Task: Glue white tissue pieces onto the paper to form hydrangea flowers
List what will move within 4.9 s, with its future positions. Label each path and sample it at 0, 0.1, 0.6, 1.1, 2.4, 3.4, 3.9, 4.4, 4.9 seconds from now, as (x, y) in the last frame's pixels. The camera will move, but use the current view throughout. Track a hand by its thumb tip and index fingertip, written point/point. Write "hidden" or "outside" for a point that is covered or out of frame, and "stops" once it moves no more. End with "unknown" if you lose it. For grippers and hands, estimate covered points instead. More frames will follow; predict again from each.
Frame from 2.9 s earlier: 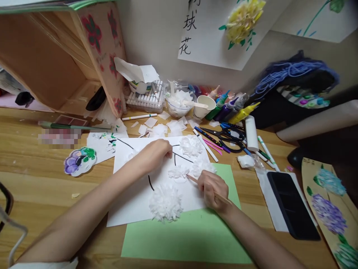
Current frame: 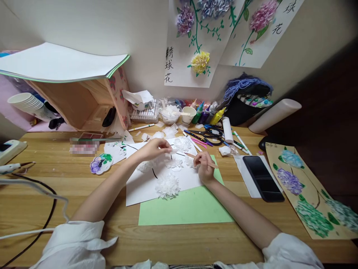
thin wooden stick: (201, 160) (202, 161) (197, 177) (192, 170) (190, 163) (187, 158) (189, 164) (195, 164) (194, 165)
small white tissue piece: (173, 150) (179, 160) (180, 168) (177, 166) stops
left hand: (172, 151)/(171, 152) (178, 164)/(178, 165) (178, 162)/(178, 163) (165, 154)/(167, 156) (162, 157)/(165, 156) (163, 156)/(165, 156) (163, 157)/(165, 156) (168, 162)/(162, 165) (148, 133)/(146, 133)
right hand: (203, 155)/(196, 161) (204, 156)/(197, 161) (196, 175)/(191, 181) (190, 166)/(188, 174) (189, 155)/(187, 165) (187, 150)/(185, 161) (184, 158)/(183, 167) (197, 156)/(191, 167) (195, 158)/(190, 169)

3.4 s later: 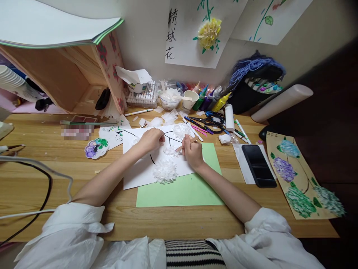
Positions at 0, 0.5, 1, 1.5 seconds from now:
thin wooden stick: (186, 145) (187, 151) (194, 151) (193, 151)
left hand: (160, 143)/(163, 142) (160, 143)/(163, 143) (166, 149)/(159, 151) (145, 118)/(143, 119)
right hand: (186, 137)/(183, 147) (183, 144)/(181, 153) (197, 143)/(189, 154) (195, 145)/(188, 156)

